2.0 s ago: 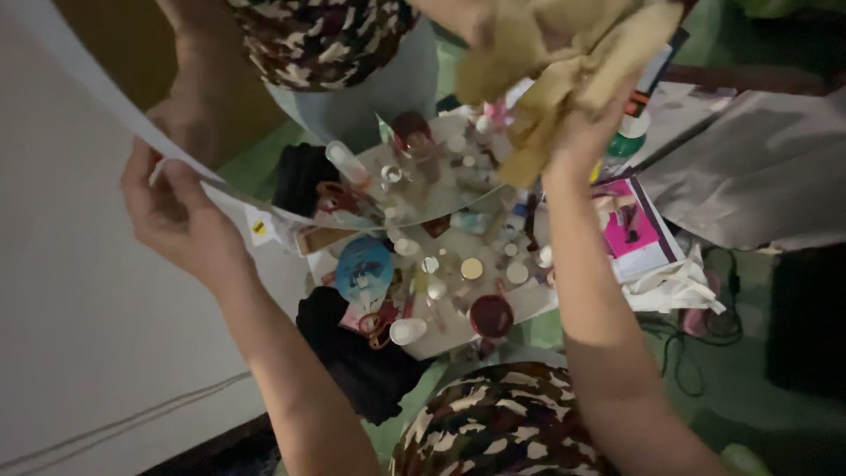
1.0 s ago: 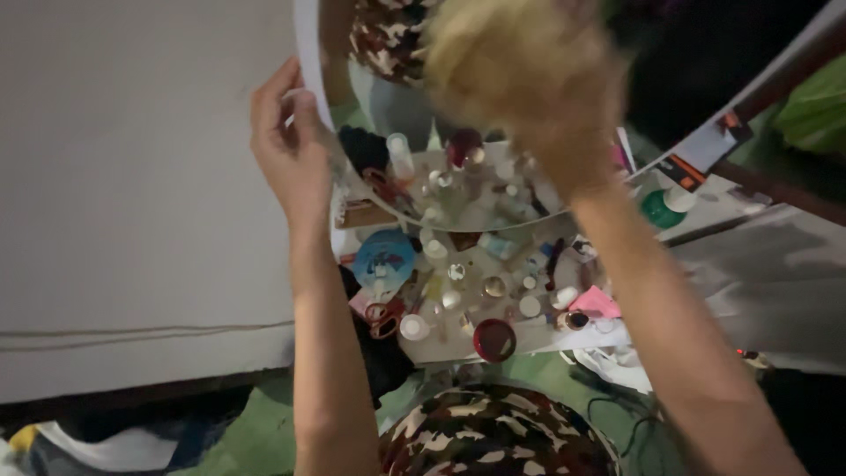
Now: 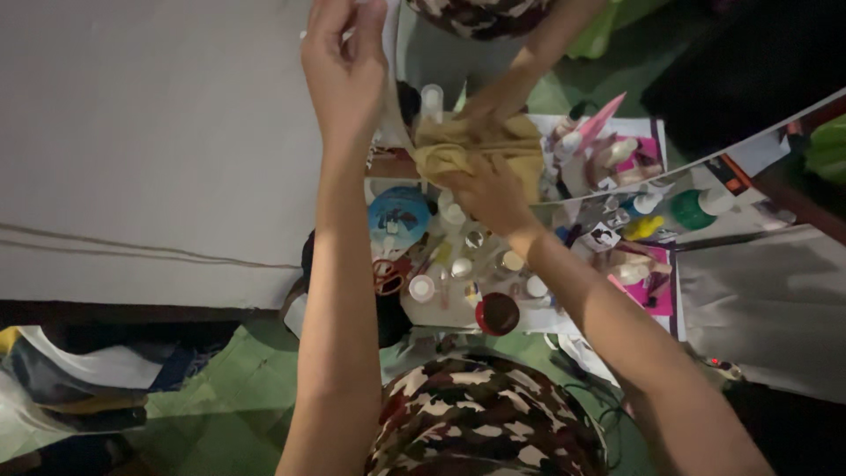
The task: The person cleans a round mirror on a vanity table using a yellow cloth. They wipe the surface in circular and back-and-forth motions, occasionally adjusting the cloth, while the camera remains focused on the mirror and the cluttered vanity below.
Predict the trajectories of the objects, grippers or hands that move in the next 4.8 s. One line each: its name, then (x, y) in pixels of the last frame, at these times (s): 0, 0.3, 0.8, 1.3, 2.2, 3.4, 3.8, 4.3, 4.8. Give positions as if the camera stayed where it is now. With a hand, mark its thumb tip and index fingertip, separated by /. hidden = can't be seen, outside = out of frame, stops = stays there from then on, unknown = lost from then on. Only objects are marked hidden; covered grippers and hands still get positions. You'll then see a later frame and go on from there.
yellow cloth: (478, 164) (572, 55) (578, 102) (578, 171) (606, 57) (558, 194) (546, 177) (618, 92) (599, 74)
left hand: (377, 4)/(375, 2) (371, 17)/(365, 40) (362, 16)/(364, 37) (370, 10)/outside outside (363, 12)/(363, 11) (370, 6)/outside (375, 0)/outside outside
right hand: (458, 178)/(429, 161) (524, 87)/(507, 51) (563, 131)/(557, 102) (563, 191)/(537, 181) (553, 78)/(538, 38) (531, 230)/(516, 208) (549, 194)/(532, 169) (565, 125)/(560, 94) (586, 42)/outside

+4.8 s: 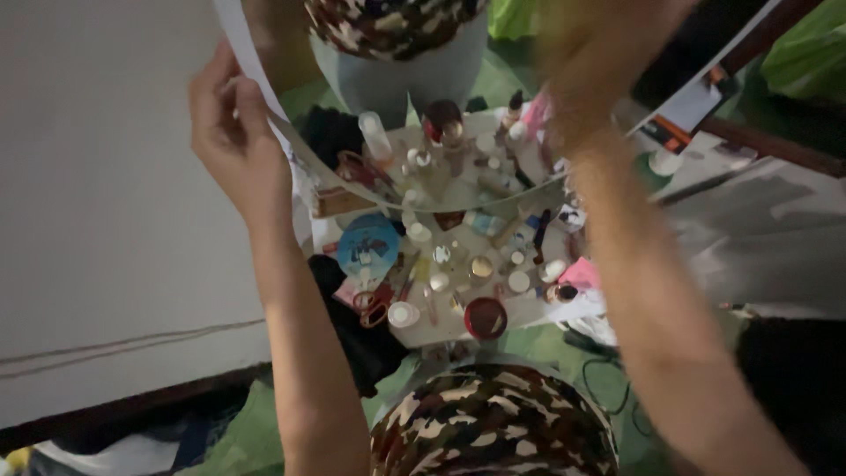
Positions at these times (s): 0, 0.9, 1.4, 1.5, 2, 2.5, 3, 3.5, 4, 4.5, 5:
yellow cloth: (482, 91) (397, 71) (351, 59) outside (414, 27) (471, 95) (448, 138) (459, 128) (498, 120) (611, 88) (605, 97)
left hand: (246, 80)/(235, 48) (244, 90)/(237, 55) (246, 94)/(241, 63) (246, 94)/(244, 62) (251, 100)/(247, 69) (246, 98)/(234, 67) (241, 98)/(223, 62) (224, 99)/(210, 60) (224, 100)/(206, 56) (219, 97)/(207, 51) (226, 94)/(205, 49)
right hand: (463, 64)/(450, 22) (383, 117)/(374, 83) (324, 90)/(287, 76) outside (416, 64)/(418, 22) (442, 137)/(455, 87) (444, 161)/(460, 123) (456, 158)/(461, 134) (479, 146)/(552, 101) (540, 118)/(594, 92) (592, 108)/(617, 95)

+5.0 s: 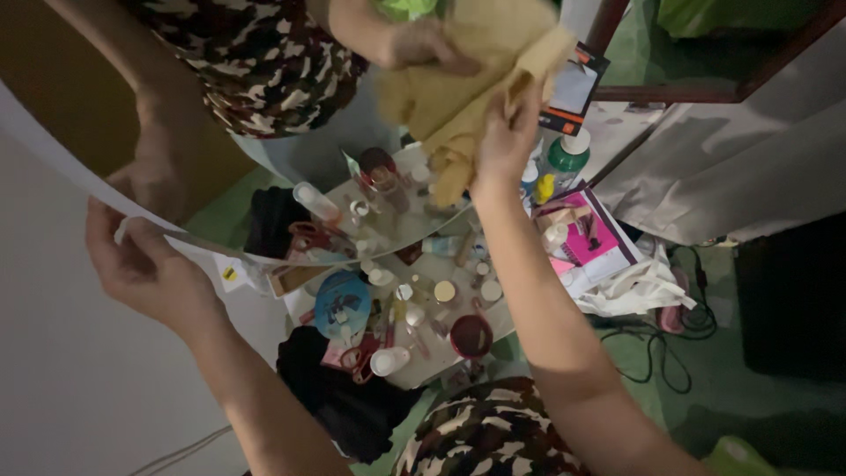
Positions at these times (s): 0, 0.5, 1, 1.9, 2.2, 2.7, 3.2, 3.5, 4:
yellow cloth: (502, 99) (477, 155) (446, 215) (487, 52) (479, 156) (452, 108) (452, 25) (487, 159) (488, 73)
left hand: (132, 225)/(98, 194) (134, 229)/(104, 195) (127, 227)/(106, 198) (132, 230)/(110, 203) (128, 231)/(104, 203) (143, 229)/(117, 205) stops
right hand: (494, 114)/(513, 94) (485, 143)/(486, 132) (470, 165)/(462, 166) (463, 68)/(517, 23) (468, 146)/(493, 122) (419, 149)/(462, 107) (423, 102)/(458, 36) (480, 150)/(492, 136) (462, 136)/(488, 74)

